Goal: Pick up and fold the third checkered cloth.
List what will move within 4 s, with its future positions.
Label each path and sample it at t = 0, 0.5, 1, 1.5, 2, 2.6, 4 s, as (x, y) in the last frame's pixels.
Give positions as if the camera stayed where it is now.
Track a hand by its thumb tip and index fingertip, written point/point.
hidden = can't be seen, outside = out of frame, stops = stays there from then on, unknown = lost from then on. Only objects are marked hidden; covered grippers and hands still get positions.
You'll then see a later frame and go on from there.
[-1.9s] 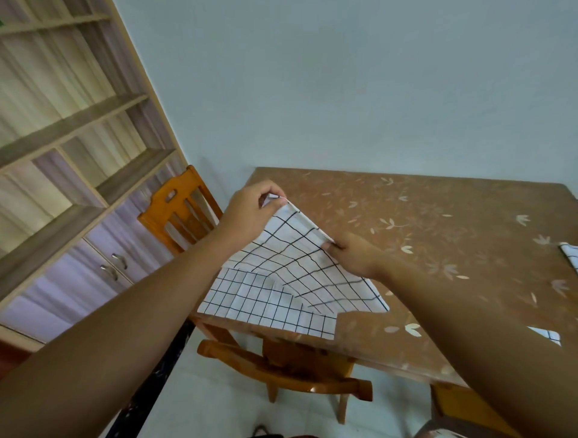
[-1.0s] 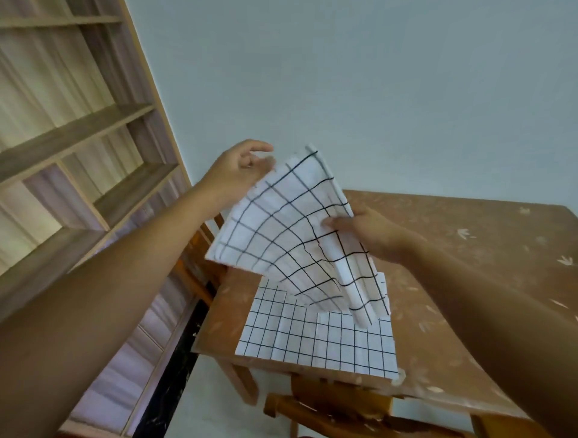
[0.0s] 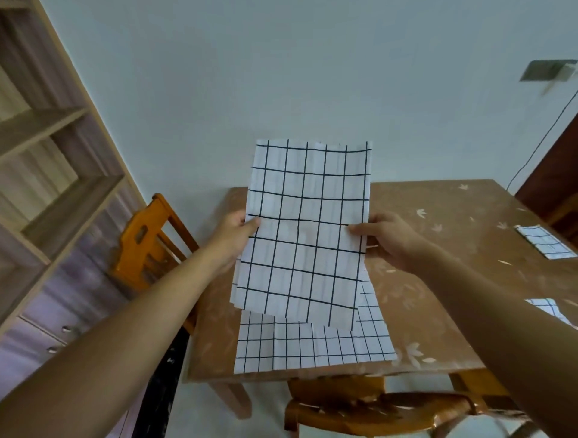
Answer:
white checkered cloth: (303, 231) (299, 244) (293, 244) (294, 250) (292, 255) (276, 267) (286, 240)
left hand: (260, 217)/(268, 216) (249, 224)/(261, 216) (241, 230)/(253, 228) (252, 226)/(253, 202) (256, 216)/(260, 216) (259, 217)/(259, 220) (263, 224)/(269, 219)
right hand: (348, 231)/(346, 231) (352, 237)/(341, 233) (360, 235)/(341, 234) (342, 229)/(341, 211) (339, 251)/(336, 248) (315, 260)/(325, 268) (330, 210)/(328, 212)

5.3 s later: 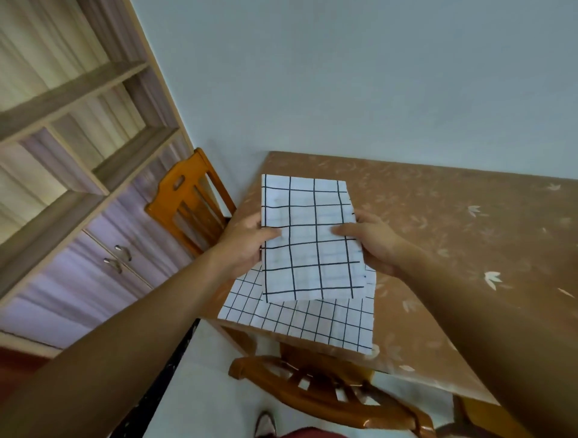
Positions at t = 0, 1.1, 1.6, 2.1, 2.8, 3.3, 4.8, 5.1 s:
white checkered cloth: (310, 238) (214, 248) (234, 241) (262, 242) (271, 232) (265, 219) (269, 212) (266, 212)
left hand: (282, 233)/(288, 216) (169, 225)/(184, 229) (204, 233)/(211, 221) (229, 245)/(235, 227) (247, 237)/(251, 222) (243, 223)/(248, 215) (262, 212)/(261, 198) (259, 240)/(259, 224)
right hand: (332, 232)/(325, 221) (250, 217)/(238, 227) (253, 248)/(253, 232) (283, 253)/(285, 230) (286, 240)/(288, 221) (278, 225)/(279, 211) (269, 202)/(281, 194) (292, 242)/(307, 232)

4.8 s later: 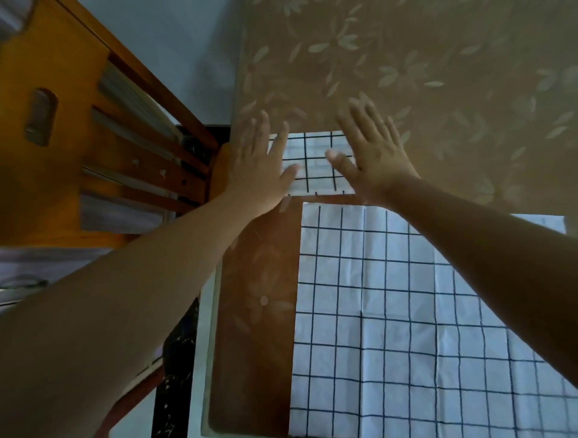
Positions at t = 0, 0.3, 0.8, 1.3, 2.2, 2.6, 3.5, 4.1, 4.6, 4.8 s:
white checkered cloth: (433, 321) (433, 321) (433, 321) (433, 321) (433, 321) (423, 314) (521, 386) outside outside outside
left hand: (295, 165)/(281, 123) (328, 260)/(312, 212) (403, 404)/(366, 322) outside/(401, 400) (368, 325)/(319, 292) (335, 313)/(299, 292) (393, 390)/(378, 348) unknown
right hand: (328, 149)/(342, 111) (417, 259)/(432, 214) (527, 419)/(536, 336) outside (557, 338)/outside (565, 347)/(566, 349) outside outside outside outside

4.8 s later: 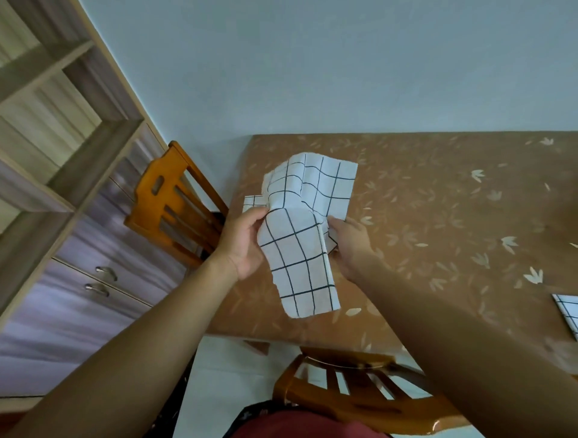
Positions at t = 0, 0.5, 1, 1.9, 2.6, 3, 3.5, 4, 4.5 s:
white checkered cloth: (303, 226) (325, 262) (338, 273) (324, 257) (367, 257) (352, 248) (352, 244) (370, 253) (381, 262)
left hand: (269, 210)/(281, 207) (300, 186)/(294, 139) (311, 207)/(312, 209) (268, 211)/(268, 212) (305, 226)/(305, 228) (290, 224)/(285, 223) (368, 194)/(367, 196) (344, 167)/(344, 145) (302, 220)/(298, 218)
right hand: (327, 220)/(321, 219) (340, 229)/(342, 236) (352, 243)/(358, 238) (406, 245)/(410, 233) (454, 251)/(447, 239) (439, 243)/(441, 244) (375, 245)/(368, 220) (378, 247)/(367, 248) (419, 203)/(393, 213)

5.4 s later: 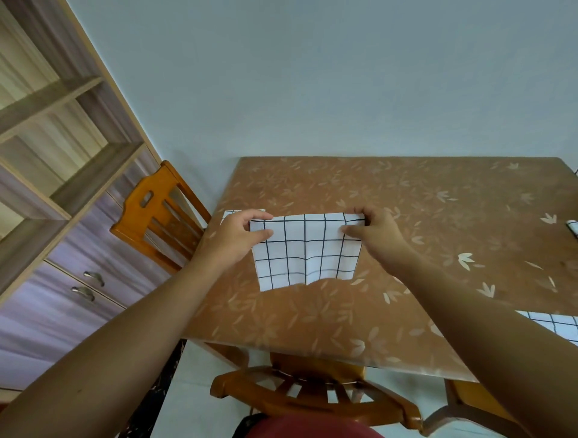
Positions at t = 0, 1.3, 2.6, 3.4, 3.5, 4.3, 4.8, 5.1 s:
white checkered cloth: (305, 248) (287, 247) (304, 245) (289, 233) (288, 242) (292, 242) (296, 244) (287, 235)
left hand: (272, 227)/(272, 215) (279, 211)/(280, 211) (283, 241)/(286, 220) (250, 211)/(246, 195) (246, 214)/(246, 197) (252, 219)/(255, 226) (256, 239)/(263, 225) (252, 233)/(255, 214)
right hand: (344, 230)/(344, 219) (291, 231)/(293, 229) (303, 206)/(313, 210) (320, 233)/(330, 207) (325, 227)/(346, 197) (322, 223)/(316, 224) (329, 228)/(325, 214) (323, 240)/(319, 211)

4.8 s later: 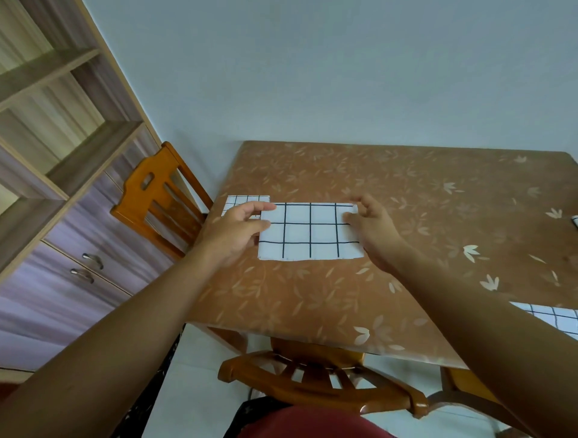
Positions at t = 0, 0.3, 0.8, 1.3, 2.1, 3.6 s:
white checkered cloth: (310, 231) (300, 222) (271, 231) (240, 223) (290, 240) (303, 294)
left hand: (268, 225)/(276, 211) (264, 219)/(267, 199) (262, 189)/(260, 190) (225, 172)/(220, 186) (262, 238)/(270, 228) (295, 299)/(290, 278)
right hand: (345, 216)/(341, 201) (337, 228)/(334, 198) (262, 202)/(279, 217) (272, 229)/(269, 241) (313, 249)/(310, 233) (305, 302)/(315, 280)

